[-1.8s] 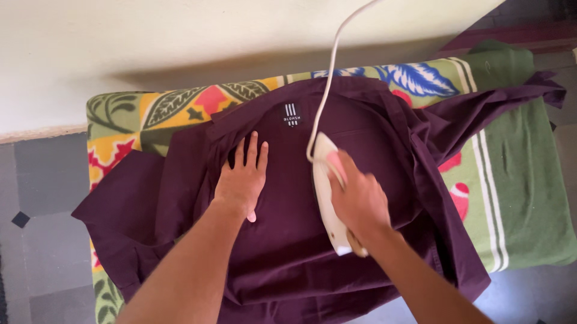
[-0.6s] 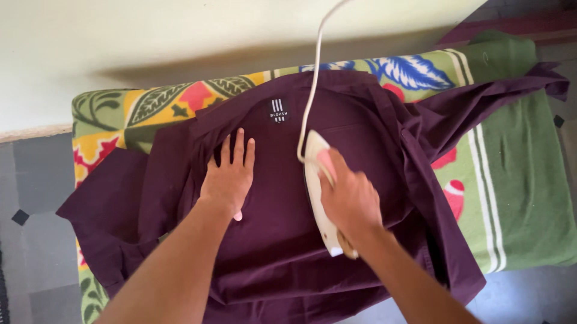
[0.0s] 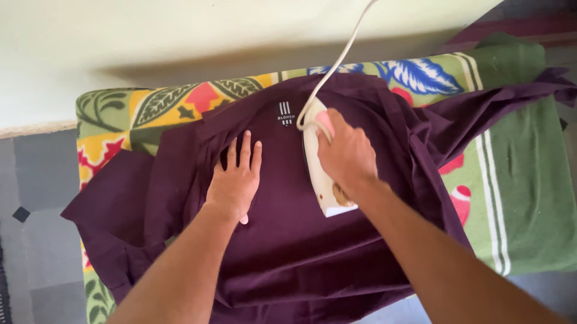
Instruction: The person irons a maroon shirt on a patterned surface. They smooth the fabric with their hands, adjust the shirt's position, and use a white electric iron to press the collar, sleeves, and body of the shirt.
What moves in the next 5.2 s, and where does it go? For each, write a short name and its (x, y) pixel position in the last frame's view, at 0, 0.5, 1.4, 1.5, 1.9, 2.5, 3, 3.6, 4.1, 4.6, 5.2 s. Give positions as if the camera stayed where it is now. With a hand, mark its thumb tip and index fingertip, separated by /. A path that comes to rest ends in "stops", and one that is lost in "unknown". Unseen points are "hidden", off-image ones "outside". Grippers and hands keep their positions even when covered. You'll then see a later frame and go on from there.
white electric iron: (326, 157) (320, 155) (306, 169) (308, 172) (340, 195) (346, 186) (355, 212) (332, 186) (326, 183) (324, 158) (335, 182)
left hand: (241, 219)/(257, 142) (241, 210)/(255, 139) (271, 226)/(260, 179) (272, 236)/(261, 181) (258, 241)/(262, 185) (263, 248)/(270, 192) (274, 250)/(270, 188) (273, 253)/(269, 189) (283, 222)/(283, 159) (280, 218)/(280, 156) (276, 215)/(278, 160)
right hand: (318, 131)/(330, 109) (312, 130)/(320, 112) (299, 147)/(307, 125) (301, 151)/(309, 128) (333, 180)/(335, 153) (336, 168)/(337, 142) (346, 198)/(348, 170) (324, 165)/(332, 142) (318, 163)/(326, 138) (316, 134)/(325, 112) (329, 162)/(339, 137)

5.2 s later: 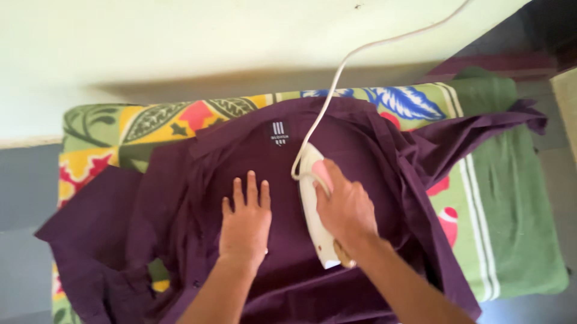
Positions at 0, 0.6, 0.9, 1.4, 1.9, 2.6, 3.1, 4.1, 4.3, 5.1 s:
white electric iron: (322, 206) (324, 197) (344, 224) (332, 209) (294, 227) (262, 203) (230, 230) (199, 212) (195, 225) (186, 231)
left hand: (259, 241)/(263, 182) (257, 249)/(265, 181) (254, 257)/(255, 181) (218, 270)/(218, 189) (217, 269)/(220, 189) (208, 266)/(212, 188) (186, 213)/(192, 193) (158, 203)/(165, 176) (154, 203)/(161, 178) (149, 189)/(159, 170)
right hand: (316, 185)/(326, 160) (318, 173)/(326, 150) (338, 201)/(347, 176) (327, 184)/(338, 162) (288, 206)/(303, 179) (255, 176)/(269, 156) (226, 203)/(248, 178) (192, 183)/(218, 165) (187, 210)/(211, 182) (172, 223)/(200, 189)

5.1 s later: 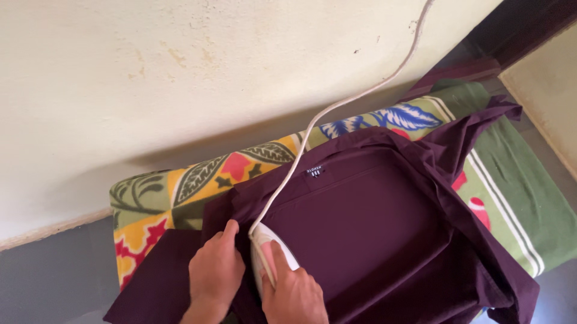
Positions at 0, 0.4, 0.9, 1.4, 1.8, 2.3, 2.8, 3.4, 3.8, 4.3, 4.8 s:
white electric iron: (278, 281) (275, 265) (277, 271) (302, 270) (321, 251) (349, 237) (358, 207) (380, 217) (385, 204) (383, 184) (415, 214)
left hand: (231, 250)/(234, 230) (243, 249)/(247, 227) (242, 250)/(242, 230) (235, 258)/(241, 230) (279, 258)/(276, 228) (316, 236)/(305, 205) (326, 229)/(309, 198) (329, 223)/(312, 195) (343, 209)/(327, 180) (342, 210)/(328, 181) (363, 203)/(345, 176)
right hand: (265, 277)/(276, 238) (257, 247)/(273, 220) (263, 263)/(274, 228) (291, 259)/(304, 227) (314, 229)/(325, 203) (343, 217)/(349, 191) (350, 182)/(356, 165) (372, 205)/(372, 177) (376, 187)/(376, 162) (374, 160)/(375, 144) (407, 204)/(405, 177)

